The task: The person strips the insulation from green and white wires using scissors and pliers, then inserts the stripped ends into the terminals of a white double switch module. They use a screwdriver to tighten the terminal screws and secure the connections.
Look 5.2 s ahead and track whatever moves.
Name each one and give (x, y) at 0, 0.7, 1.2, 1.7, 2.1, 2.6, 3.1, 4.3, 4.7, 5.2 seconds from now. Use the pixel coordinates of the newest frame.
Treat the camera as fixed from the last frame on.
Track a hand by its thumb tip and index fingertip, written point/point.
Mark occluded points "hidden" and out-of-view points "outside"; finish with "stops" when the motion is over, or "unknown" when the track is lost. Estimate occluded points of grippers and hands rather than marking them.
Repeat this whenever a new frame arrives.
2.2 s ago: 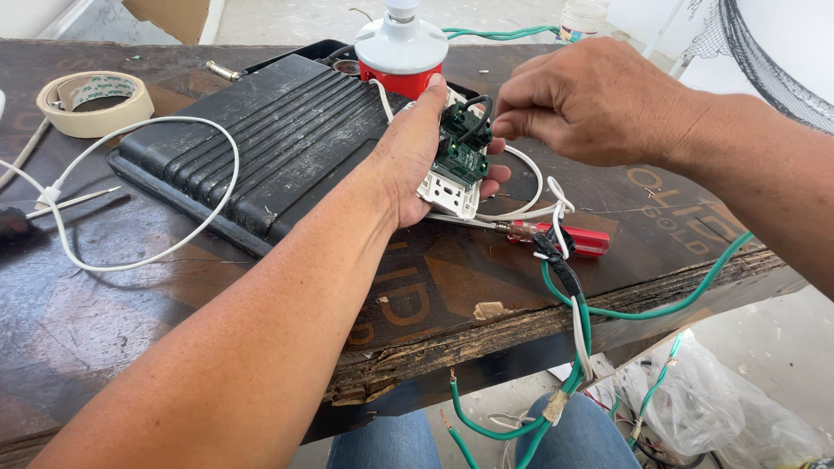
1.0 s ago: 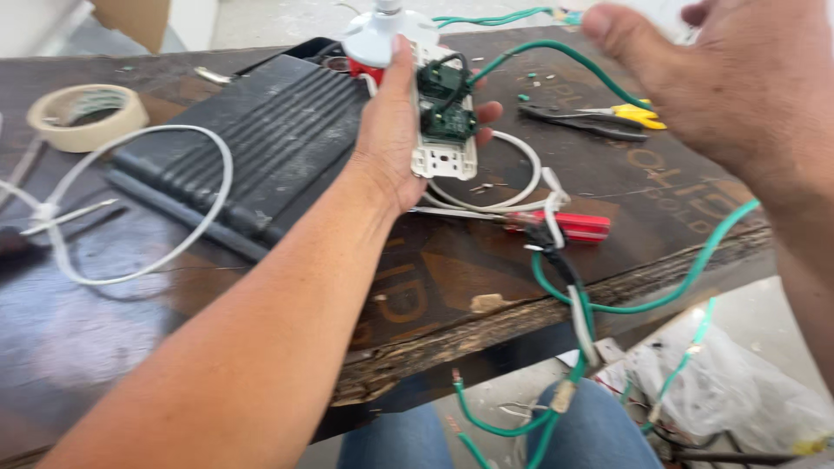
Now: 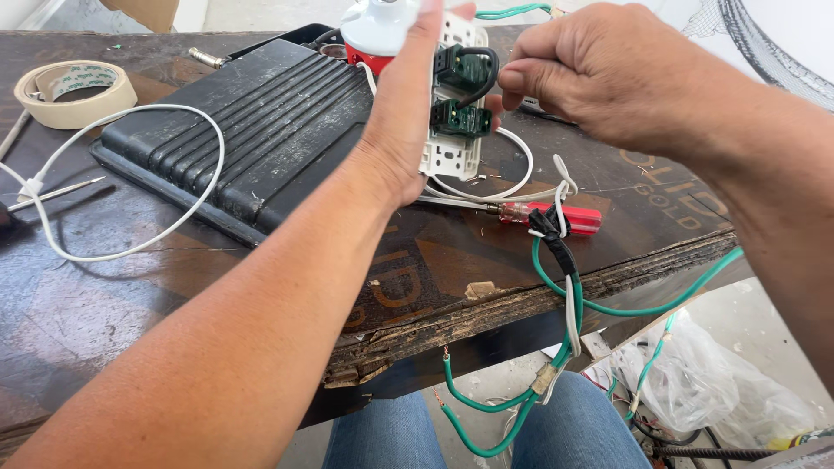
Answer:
white double switch module: (459, 98) (449, 114) (461, 135) (457, 135) (460, 127) (459, 131) (455, 117) (459, 78) (459, 88) (458, 94)
long green wire: (494, 67) (481, 92) hidden hidden hidden hidden (507, 68) (498, 79) stops
left hand: outside/(493, 31) (405, 20)/(463, 46) (433, 35)/(481, 71) (418, 44)/(472, 76) (428, 31)/(469, 62) (419, 40)/(464, 69) (411, 22)/(472, 75) (497, 86)/(442, 56) (480, 70)/(417, 23) (491, 68)/(419, 35)
right hand: (514, 79)/(511, 105) (496, 97)/(503, 101) (514, 97)/(507, 98) (500, 108)/(498, 110) (487, 113)/(516, 142) (497, 105)/(492, 106) (527, 57)/(530, 85) (511, 66)/(537, 96) (512, 55)/(530, 88) (513, 56)/(531, 79)

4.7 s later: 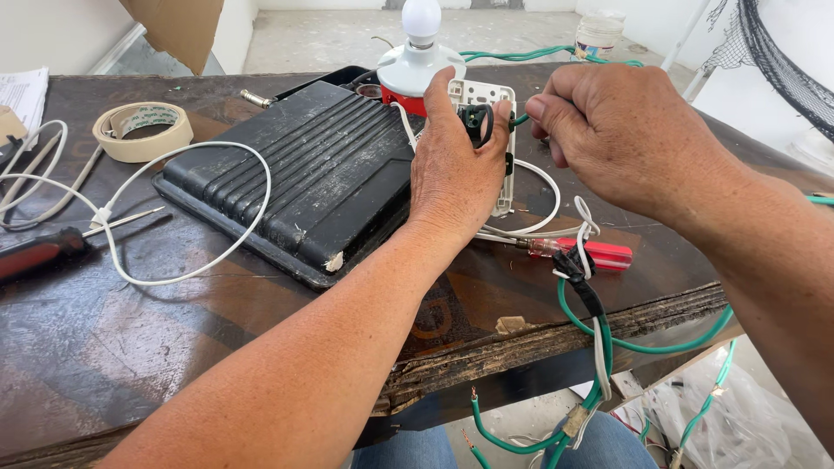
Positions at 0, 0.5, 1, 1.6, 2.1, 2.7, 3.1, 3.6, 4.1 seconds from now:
white double switch module: (485, 128) (484, 133) (498, 139) (488, 147) (490, 149) (488, 176) (482, 164) (486, 161) (489, 169)
long green wire: (520, 120) (524, 117) (519, 91) (515, 87) (660, 177) (628, 168) stops
left hand: (505, 112)/(446, 69) (516, 110)/(447, 80) (498, 84)/(478, 89) (423, 52)/(516, 78) (436, 31)/(521, 66) (439, 89)/(514, 126) (437, 112)/(503, 123) (420, 98)/(503, 119) (439, 86)/(508, 124)
right hand: (538, 101)/(554, 129) (538, 102)/(554, 121) (536, 84)/(551, 128) (545, 76)/(538, 113) (544, 124)/(520, 100) (615, 35)/(606, 57) (626, 124)/(634, 108) (622, 148)/(621, 137) (778, 17)/(789, 42)

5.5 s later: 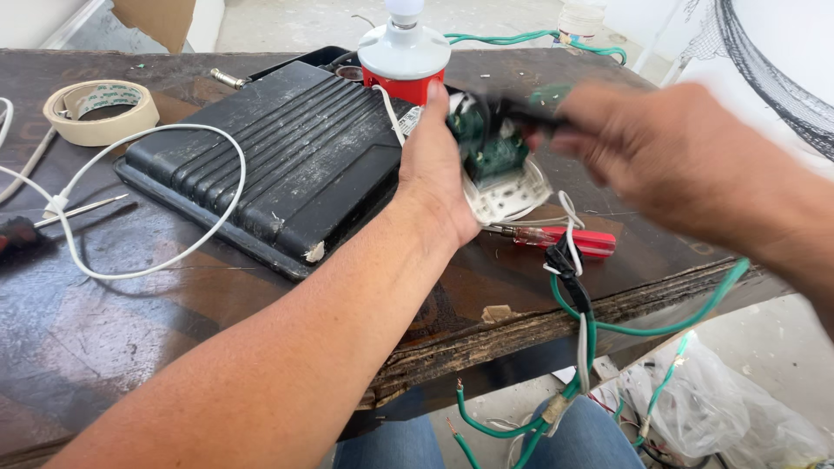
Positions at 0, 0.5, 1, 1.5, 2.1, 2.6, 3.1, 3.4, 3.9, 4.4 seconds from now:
long green wire: (554, 91) (554, 91) (554, 91) (554, 91) (554, 91) (554, 91) (647, 170) (672, 176) (692, 206) (670, 184)
black pliers: (534, 117) (581, 47) (788, 46) (740, 33) (696, 21) (599, 187) stops
left hand: (435, 86)/(498, 102) (434, 96)/(489, 107) (435, 104)/(501, 120) (437, 109)/(498, 117) (435, 102)/(485, 107) (441, 70)/(516, 107) (476, 40)/(540, 87) (476, 53)/(539, 77) (496, 58)/(518, 96) (487, 64)/(531, 83)
right hand: (625, 54)/(628, 102) (613, 80)/(615, 105) (661, 75)/(651, 84) (580, 119)/(573, 116) (665, 42)/(647, 62) (595, 113)/(602, 86) (567, 123)/(557, 126) (554, 130)/(559, 147) (534, 130)/(543, 148) (542, 128)/(527, 129)

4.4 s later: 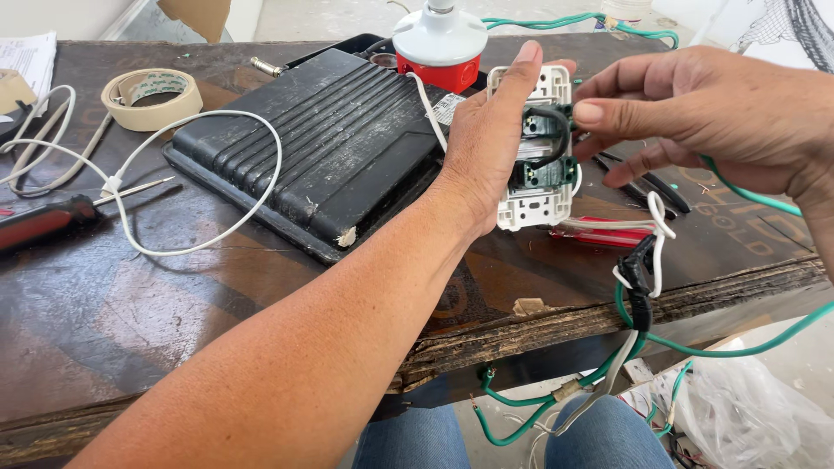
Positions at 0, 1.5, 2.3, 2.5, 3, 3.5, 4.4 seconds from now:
white double switch module: (537, 147) (507, 137) (516, 120) (511, 99) (510, 110) (523, 113) (530, 115)
long green wire: (721, 177) (629, 99) stops
taped green and white wire bundle: (635, 339) (635, 339) (632, 332) (634, 278) (716, 204) (719, 208) (702, 199)
left hand: (529, 53)/(573, 72) (470, 77)/(534, 101) (470, 58)/(549, 75) (466, 29)/(546, 53) (483, 41)/(544, 64) (481, 49)/(549, 76) (493, 41)/(561, 73)
right hand: (583, 119)/(566, 120) (734, 326)/(726, 324) (552, 431)/(530, 401) (605, 354)/(579, 317) (713, 73)/(696, 97) (671, 97)/(680, 96) (638, 107)/(638, 101)

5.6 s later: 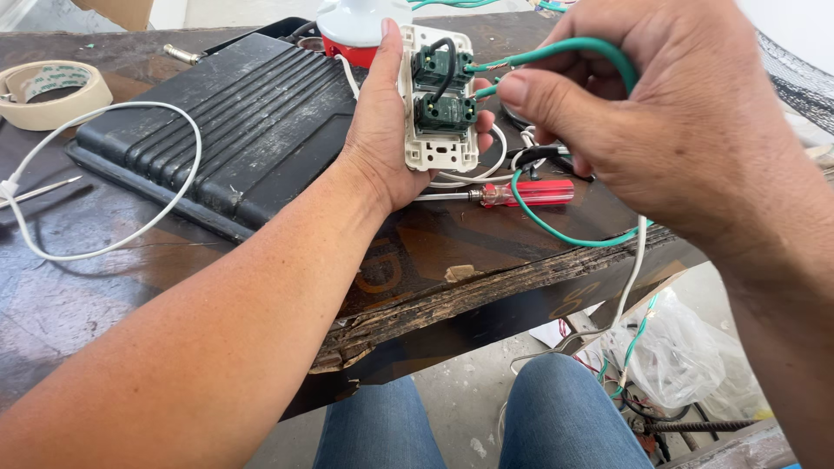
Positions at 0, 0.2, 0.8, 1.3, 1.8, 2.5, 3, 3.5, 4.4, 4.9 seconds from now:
white double switch module: (440, 99) (444, 94) (446, 92) (451, 93) (445, 108) (441, 108) (436, 99) (507, 42) (522, 39) (439, 112)
taped green and white wire bundle: (573, 163) (555, 165) (541, 175) (524, 192) (527, 196) (532, 200) (544, 203) (601, 166) (584, 174) (547, 142)
left hand: (381, 22)/(474, 59) (382, 15)/(477, 60) outside/(482, 49) (388, 9)/(491, 42) (380, 32)/(476, 70) (366, 46)/(469, 60) (362, 17)/(470, 58) (420, 13)/(478, 28) (487, 70)/(493, 31) (397, 10)/(464, 64)
right hand: (516, 86)/(529, 101) (504, 86)/(507, 101) (491, 107)/(498, 128) (498, 125)/(505, 130) (489, 129)/(486, 123) (466, 128)/(465, 139) (455, 126)/(466, 140) (611, 31)/(575, 63) (627, 40)/(601, 69) (489, 141)/(481, 142)

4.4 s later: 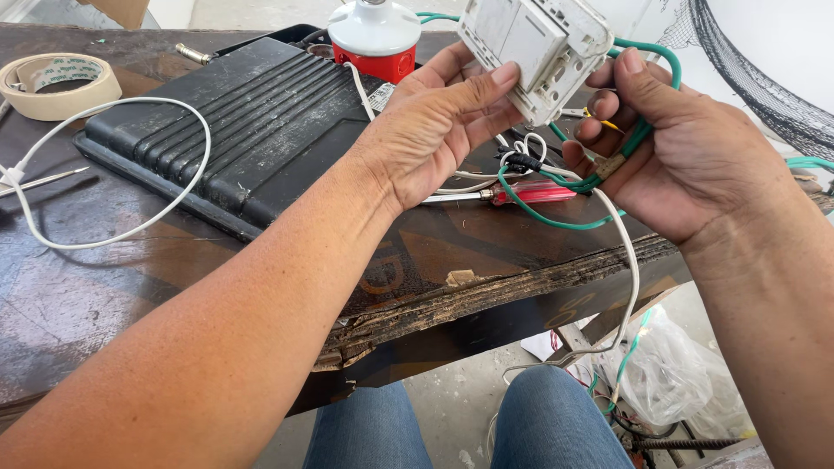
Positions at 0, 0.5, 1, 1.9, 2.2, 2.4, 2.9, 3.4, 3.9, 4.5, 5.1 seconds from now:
white double switch module: (534, 50) (448, 116) (450, 106) (447, 116) (448, 110) (445, 110) (455, 121) (488, 95) (501, 92) (500, 101) (499, 71)
taped green and white wire bundle: (589, 182) (557, 149) (537, 123) (490, 142) (500, 147) (493, 151) (558, 195) (577, 193) (598, 185) (604, 179) (601, 178)
left hand: (500, 78)/(506, 40) (413, 16)/(475, 71) (422, 18)/(484, 59) (412, 50)/(465, 76) (418, 48)/(463, 77) (418, 35)/(466, 73) (402, 29)/(481, 88) (502, 90)/(508, 84) (521, 107)/(511, 89) (482, 95)/(507, 90) (515, 113)/(509, 47)
right hand: (635, 55)/(609, 81) (500, 146)/(491, 147) (486, 127)/(488, 113) (465, 144)/(472, 141) (455, 140)/(445, 150) (449, 147)/(446, 160) (512, 144)/(510, 153) (553, 116)/(553, 134) (558, 120)/(557, 140) (569, 117)/(569, 130) (576, 113)/(564, 123)

